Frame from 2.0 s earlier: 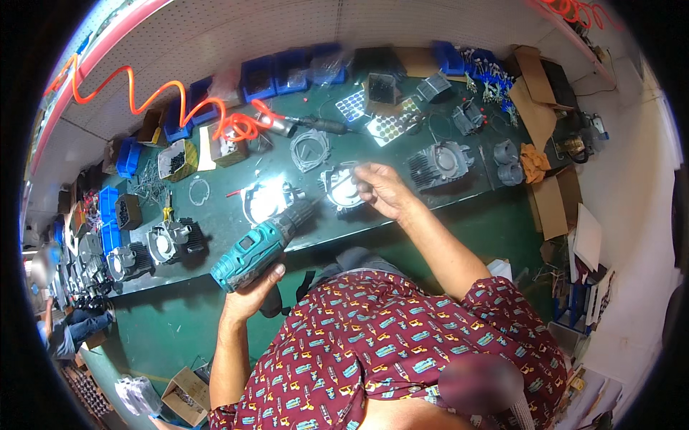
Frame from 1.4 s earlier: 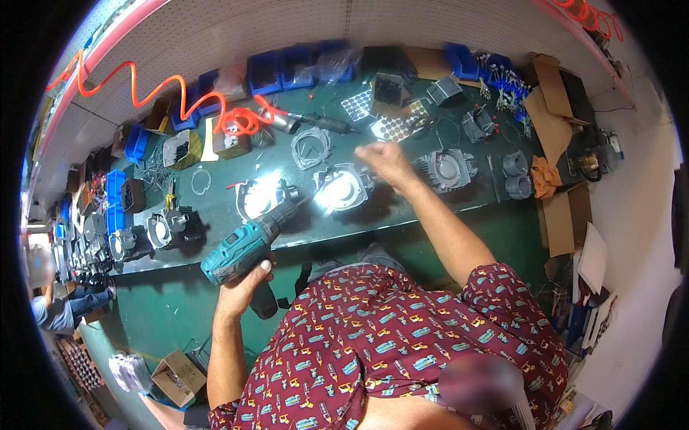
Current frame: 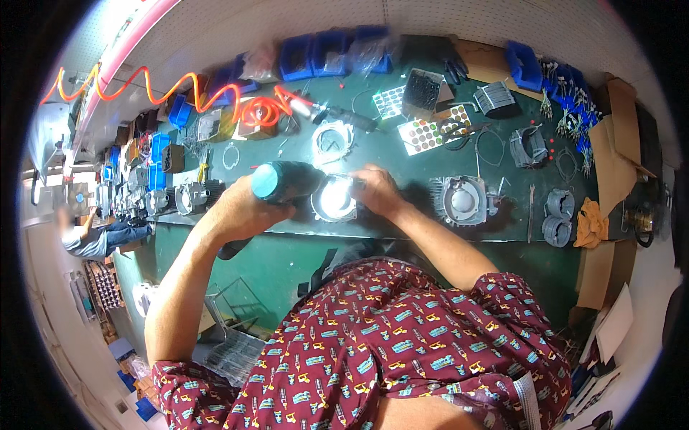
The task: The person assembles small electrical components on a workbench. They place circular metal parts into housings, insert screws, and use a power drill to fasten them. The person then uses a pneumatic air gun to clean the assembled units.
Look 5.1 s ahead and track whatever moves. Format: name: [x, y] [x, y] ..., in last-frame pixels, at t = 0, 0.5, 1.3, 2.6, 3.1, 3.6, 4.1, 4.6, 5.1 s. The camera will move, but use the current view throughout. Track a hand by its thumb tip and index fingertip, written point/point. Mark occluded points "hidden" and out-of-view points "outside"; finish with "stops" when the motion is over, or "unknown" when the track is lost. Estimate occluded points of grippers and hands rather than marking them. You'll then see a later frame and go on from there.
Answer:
teal cordless drill: [282, 183] [249, 236] [250, 254] [255, 267] [261, 261] [268, 259] [289, 252] [296, 242] [255, 268]
left hand: [286, 212]/[293, 185] [273, 258]/[271, 241] [268, 272]/[267, 255] [274, 289]/[270, 270] [276, 285]/[278, 256] [282, 279]/[284, 252] [291, 271]/[288, 256] [305, 268]/[298, 251] [279, 286]/[271, 259]
right hand: [351, 190]/[349, 176] [390, 171]/[386, 168] [360, 184]/[354, 179] [347, 198]/[319, 187] [344, 200]/[319, 192] [345, 201]/[322, 192] [346, 201]/[322, 193] [340, 198]/[316, 190] [334, 184]/[326, 170]

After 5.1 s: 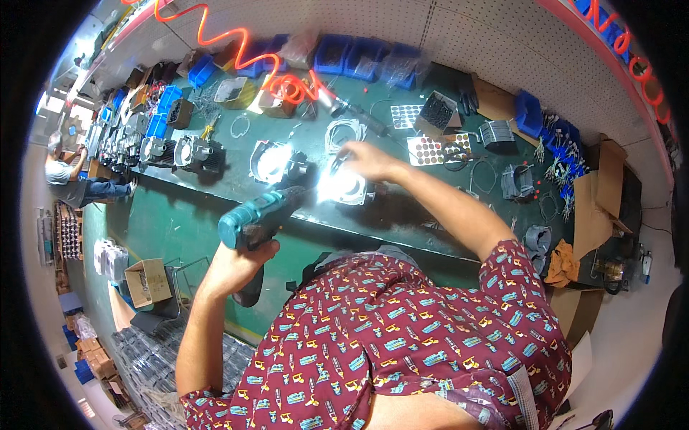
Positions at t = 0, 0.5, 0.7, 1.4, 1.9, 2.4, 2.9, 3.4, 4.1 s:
teal cordless drill: [256, 220] [257, 236] [259, 231] [260, 228] [258, 222] [254, 220] [245, 225] [275, 239] [276, 173]
left hand: [277, 245]/[274, 217] [277, 259]/[277, 240] [278, 255]/[279, 236] [279, 251]/[281, 233] [278, 246]/[279, 229] [272, 243]/[273, 225] [263, 248]/[264, 231] [279, 256]/[273, 243] [277, 192]/[270, 187]
right hand: [344, 170]/[337, 156] [378, 158]/[366, 165] [380, 161]/[367, 164] [373, 162]/[370, 161] [370, 162]/[361, 158] [367, 162]/[361, 157] [353, 165]/[346, 164] [351, 173]/[352, 162] [348, 176]/[343, 170]

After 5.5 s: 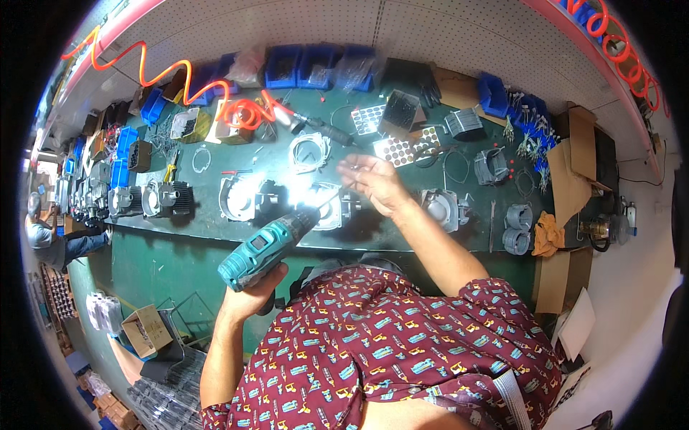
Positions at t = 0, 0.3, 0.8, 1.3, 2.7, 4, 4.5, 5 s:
teal cordless drill: [262, 250] [277, 269] [258, 262] [252, 264] [261, 272] [272, 260] [247, 286] [271, 246]
left hand: [285, 270]/[280, 257] [282, 279]/[275, 265] [279, 279]/[273, 266] [277, 278]/[271, 264] [275, 289]/[272, 277] [286, 284]/[276, 268] [267, 301]/[260, 292] [284, 270]/[285, 256]
right hand: [354, 172]/[348, 159] [352, 176]/[345, 164] [356, 170]/[341, 155] [353, 173]/[336, 159] [340, 175]/[335, 172] [339, 162]/[340, 161] [333, 157]/[334, 154] [392, 195]/[388, 191]

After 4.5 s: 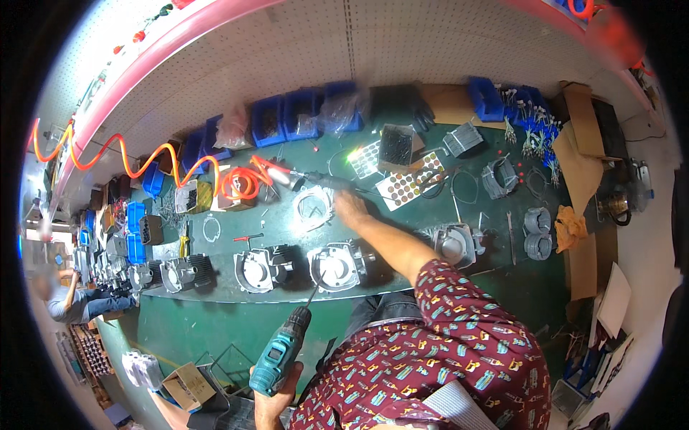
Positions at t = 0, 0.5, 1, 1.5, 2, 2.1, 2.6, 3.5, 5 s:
teal cordless drill: [279, 355] [295, 314] [327, 315] [367, 289] [402, 251] [419, 236] [443, 231] [342, 342] hidden
left hand: [300, 365]/[291, 358] [311, 334]/[309, 321] [349, 337]/[348, 322] [384, 308]/[381, 292] [409, 278]/[410, 256] [424, 266]/[424, 247] [448, 259]/[448, 237] [358, 360]/[351, 343] [105, 358]/[102, 356]
right hand: [340, 203]/[340, 199] [403, 242]/[399, 238] [456, 266]/[449, 269] [461, 233]/[468, 214] [447, 242]/[453, 224] [442, 242]/[450, 225] [437, 244]/[443, 224] [472, 244]/[482, 228] [255, 193]/[261, 190]

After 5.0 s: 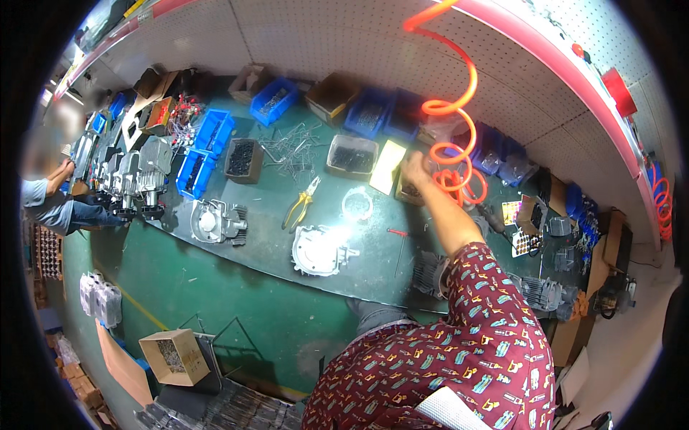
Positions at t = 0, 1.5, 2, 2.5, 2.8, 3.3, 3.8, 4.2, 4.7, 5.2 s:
teal cordless drill: hidden [317, 382] [455, 358] [512, 341] [513, 334] [518, 318] [508, 314] [524, 317] [560, 307] [562, 310]
left hand: [121, 338]/[116, 335] [332, 387]/[327, 382] [456, 368]/[460, 359] [511, 349]/[516, 340] [514, 345]/[514, 334] [518, 332]/[516, 320] [509, 326]/[507, 317] [523, 328]/[521, 323] [556, 319]/[556, 308] [559, 322]/[557, 313]
right hand: [406, 162]/[409, 161] [452, 288]/[445, 292] [525, 329]/[524, 325] [555, 307]/[552, 304] [559, 302]/[556, 301] [560, 294]/[557, 291] [558, 272]/[556, 268] [549, 270]/[548, 265] stops

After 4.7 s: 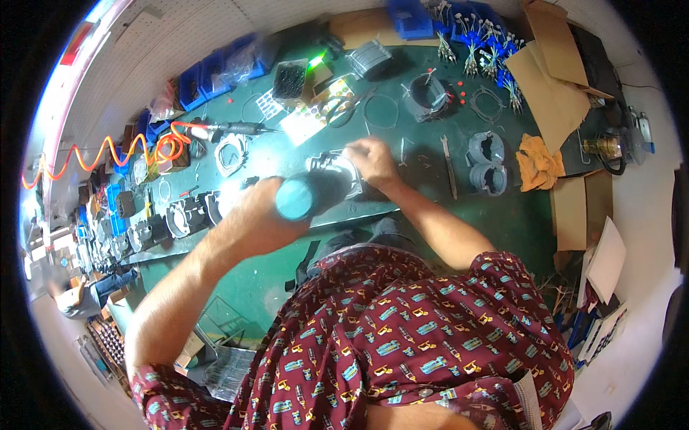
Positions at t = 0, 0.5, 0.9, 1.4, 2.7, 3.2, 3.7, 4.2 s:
teal cordless drill: [308, 195] [315, 199] [234, 228] [236, 240] [251, 223] [255, 191] [257, 193] [240, 230]
left hand: [307, 220]/[304, 200] [311, 223]/[305, 208] [263, 252]/[255, 225] [264, 256]/[259, 242] [262, 248]/[256, 232] [258, 216]/[257, 198] [259, 221]/[259, 199] [266, 252]/[258, 229]
right hand: [346, 153]/[349, 148] [342, 151]/[344, 146] [384, 136]/[379, 133] [353, 146]/[347, 142] [354, 134]/[352, 129] [347, 142]/[344, 137] [363, 127]/[364, 123] [366, 153]/[359, 149]

